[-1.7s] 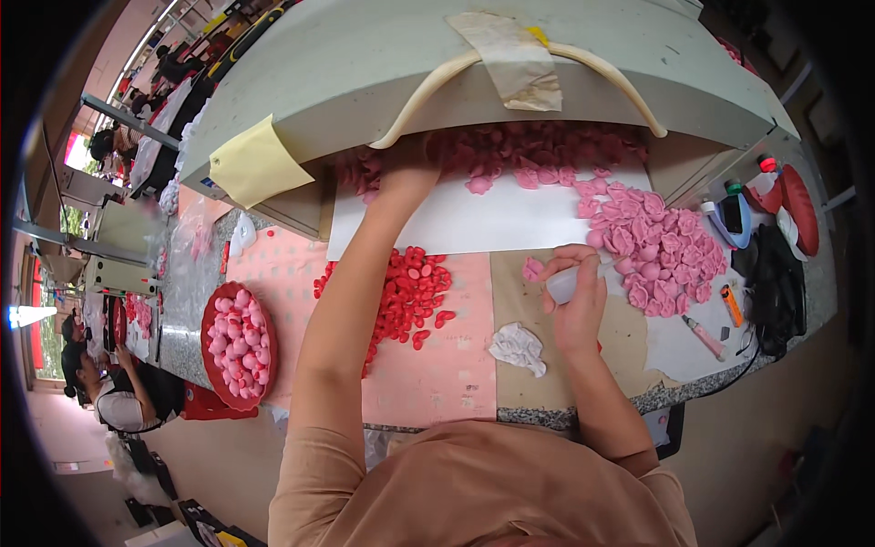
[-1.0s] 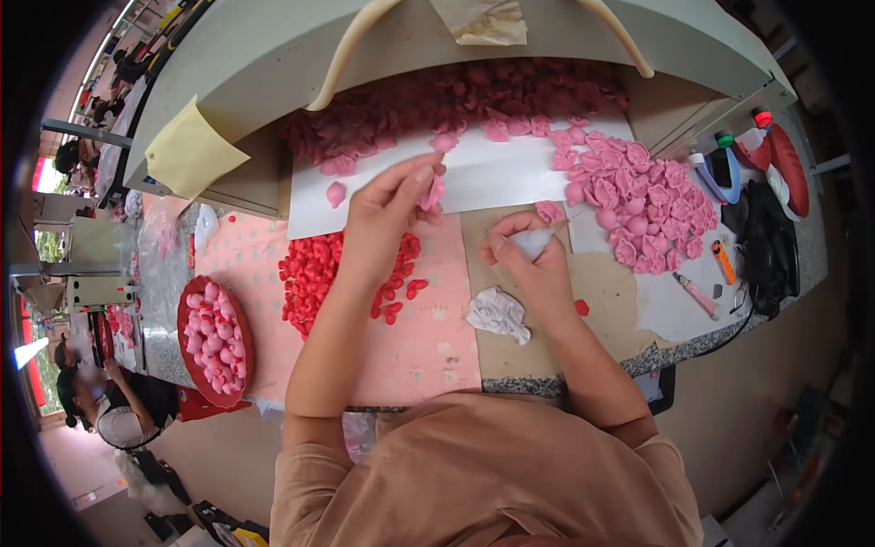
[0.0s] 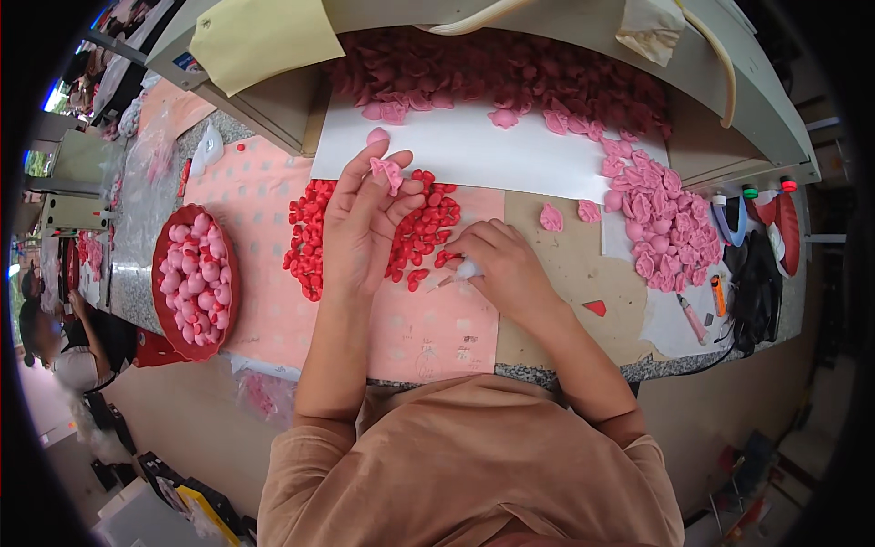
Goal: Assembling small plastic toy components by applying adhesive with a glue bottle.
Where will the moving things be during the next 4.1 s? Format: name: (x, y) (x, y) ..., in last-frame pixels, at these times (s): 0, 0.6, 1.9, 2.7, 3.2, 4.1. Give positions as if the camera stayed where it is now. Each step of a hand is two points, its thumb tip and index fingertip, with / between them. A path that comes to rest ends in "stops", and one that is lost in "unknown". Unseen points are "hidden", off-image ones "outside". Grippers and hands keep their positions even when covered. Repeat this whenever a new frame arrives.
translucent glue bottle: (468, 269) (522, 236) (522, 247) (528, 242) (524, 248) (515, 254)
pink plastic half shell: (387, 174) (472, 215) (481, 225) (488, 223) (478, 236) (482, 223)
small red plastic toy base: (444, 257) hidden (495, 229) (500, 223) (495, 233) (494, 234)
left hand: (377, 174)/(383, 142) (463, 218)/(463, 190) (479, 231)/(478, 217) (479, 224)/(491, 222) (483, 237)/(463, 241) (481, 244)/(477, 197)
right hand: (463, 257)/(458, 244) (502, 215)/(493, 207) (496, 237)/(485, 224) (497, 236)/(486, 229) (490, 249)/(487, 234) (511, 225)/(481, 229)

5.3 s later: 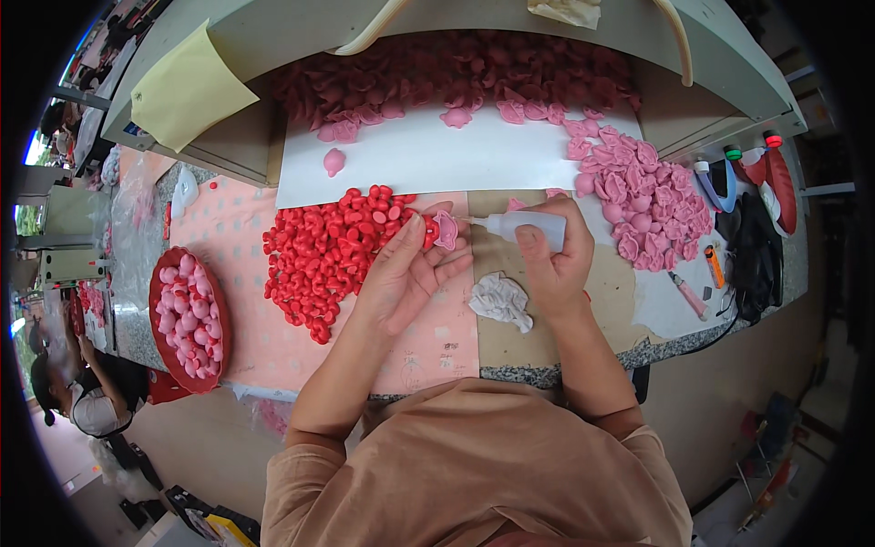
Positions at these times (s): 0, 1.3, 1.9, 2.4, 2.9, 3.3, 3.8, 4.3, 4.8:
translucent glue bottle: (528, 228) (517, 239) (519, 237) (518, 238) (518, 241) stops
pink plastic half shell: (446, 230) (446, 232) (446, 232) (445, 230) (440, 224) (440, 221) (431, 214) stops
left hand: (412, 218)/(443, 205) (415, 220)/(447, 208) (415, 219)/(449, 211) (415, 219)/(447, 209) (411, 215)/(439, 202) (409, 217)/(432, 198) (404, 219)/(422, 192) stops
right hand: (515, 228)/(531, 217) (496, 240)/(515, 226) (497, 240)/(517, 222) (495, 241)/(517, 224) (493, 243)/(515, 224) (491, 243)/(513, 227) (486, 246)/(510, 229) (488, 245)/(514, 235) (489, 245)/(511, 229)

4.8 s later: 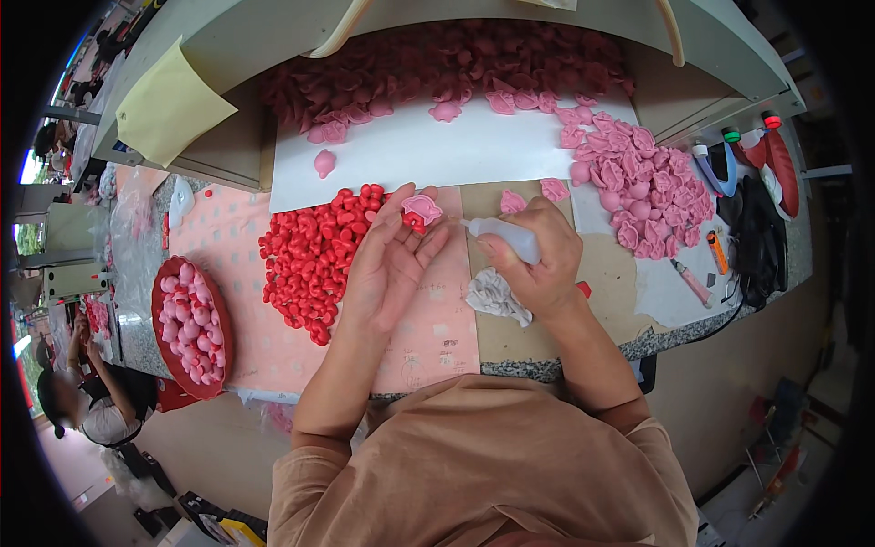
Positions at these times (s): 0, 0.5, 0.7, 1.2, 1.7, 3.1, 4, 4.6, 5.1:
translucent glue bottle: (507, 239) (505, 240) (501, 244) (508, 236) (503, 240) (633, 204) (525, 261) stops
pink plastic half shell: (421, 209) (424, 210) (425, 209) (427, 209) (433, 212) (421, 211) (451, 231) (467, 236) hidden
small red plastic toy base: (413, 222) (417, 222) (419, 222) (421, 221) (427, 226) (410, 221) (439, 240) (457, 254) (465, 255)
left hand: (393, 215)/(409, 187) (399, 217)/(414, 189) (400, 217)/(415, 189) (400, 217)/(416, 188) (406, 219)/(424, 192) (388, 214)/(417, 197) (416, 229)/(448, 211) (441, 238)/(464, 223) (446, 239)/(473, 227)
right hand: (483, 240)/(504, 223) (481, 242)/(499, 225) (477, 248)/(498, 228) (484, 240)/(503, 222) (478, 245)/(499, 227) (606, 197)/(616, 181) (489, 258)/(488, 216) (483, 268)/(481, 227) (488, 272)/(482, 231)

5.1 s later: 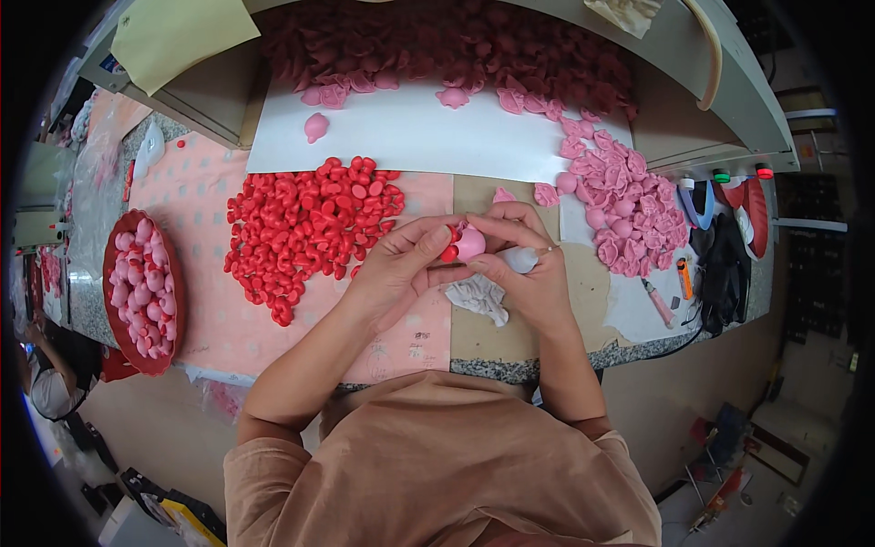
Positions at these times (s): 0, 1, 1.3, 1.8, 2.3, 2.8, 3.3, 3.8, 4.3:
translucent glue bottle: (517, 260) (519, 255) (521, 258) (509, 253) (499, 254) (472, 247) (477, 247) stops
small red plastic toy base: (451, 246) (463, 247) (463, 250) (452, 239) hidden hidden hidden (407, 228) hidden
rounded pink plastic half shell: (469, 243) (481, 248) (480, 252) (470, 243) (442, 238) (417, 230) (419, 232) (432, 223) (432, 230)
left hand: (435, 227)/(463, 218) (450, 245)/(456, 227) (452, 250)/(457, 235) (451, 254)/(461, 222) (417, 245)/(425, 222) (382, 238)/(394, 215) (382, 236)/(394, 216) (414, 247)/(409, 209) (414, 250)/(411, 222)
right hand: (473, 266)/(474, 224) (479, 267)/(472, 229) (475, 265)/(470, 234) (467, 259)/(466, 224) (446, 262)/(459, 223) (436, 249)/(443, 218) (437, 251)/(445, 220) (430, 249)/(435, 199) (429, 253)/(432, 210)

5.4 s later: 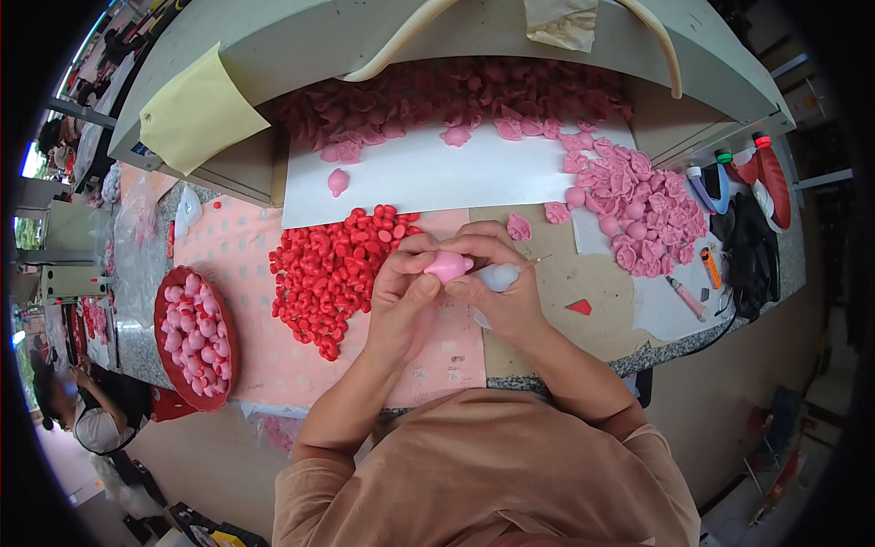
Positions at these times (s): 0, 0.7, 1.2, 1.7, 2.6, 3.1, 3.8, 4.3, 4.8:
translucent glue bottle: (495, 278) (495, 278) (501, 262) (494, 265) (495, 278) (499, 287) (494, 270) (516, 281) (555, 279)
small red plastic toy base: hidden hidden hidden (462, 245) (464, 260) (467, 275) (465, 255) hidden hidden
rounded pink plastic half shell: (448, 267) (447, 267) (449, 251) (442, 248) (443, 262) (447, 275) (447, 249) (247, 275) (188, 291)
left hand: (429, 282)/(425, 262) (428, 283)/(424, 263) (439, 265)/(432, 227) (428, 261)/(429, 220) (429, 274)/(432, 240) (436, 292)/(440, 260) (448, 273)/(445, 226) (257, 279)/(237, 268) (190, 283)/(179, 274)
right hand: (445, 288)/(447, 249) (446, 287)/(446, 250) (452, 273)/(457, 227) (452, 269)/(458, 231) (453, 284)/(454, 244) (454, 296)/(458, 252) (465, 263)/(460, 237) (492, 266)/(483, 233) (535, 267)/(528, 229)

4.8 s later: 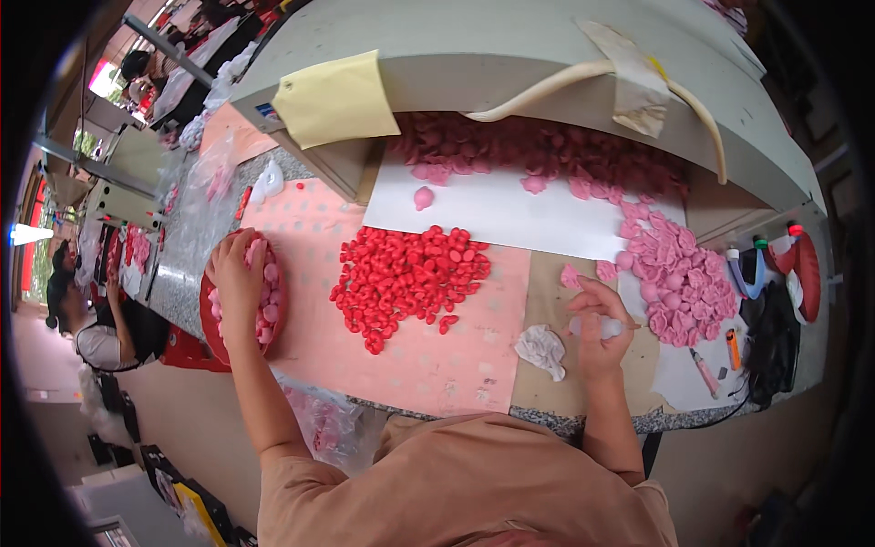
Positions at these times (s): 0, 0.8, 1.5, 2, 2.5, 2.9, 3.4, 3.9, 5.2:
translucent glue bottle: (596, 327) (591, 307) (566, 285) (573, 278) (503, 291) (560, 284) (552, 285) stops
pink plastic half shell: hidden hidden (504, 280) (417, 227) (414, 224) (488, 263) (487, 262) (493, 267) (507, 280)
small red plastic toy base: hidden hidden hidden hidden hidden (534, 268) (514, 264) (519, 266) (522, 281)
left hand: (260, 245)/(251, 233) (546, 132)/(535, 117) (485, 275)/(510, 254) (398, 232)/(414, 205) (395, 229)/(413, 203) (472, 263)/(492, 244) (471, 262)/(488, 242) (476, 265)/(493, 245) (499, 284)/(512, 264)
right hand: (582, 312)/(583, 279) (563, 299)/(578, 279) (559, 293)/(557, 271) (557, 282)/(567, 270) (497, 284)/(498, 268) (525, 276)/(532, 263) (517, 282)/(521, 263) (523, 280)/(521, 257) (517, 291)/(516, 274)

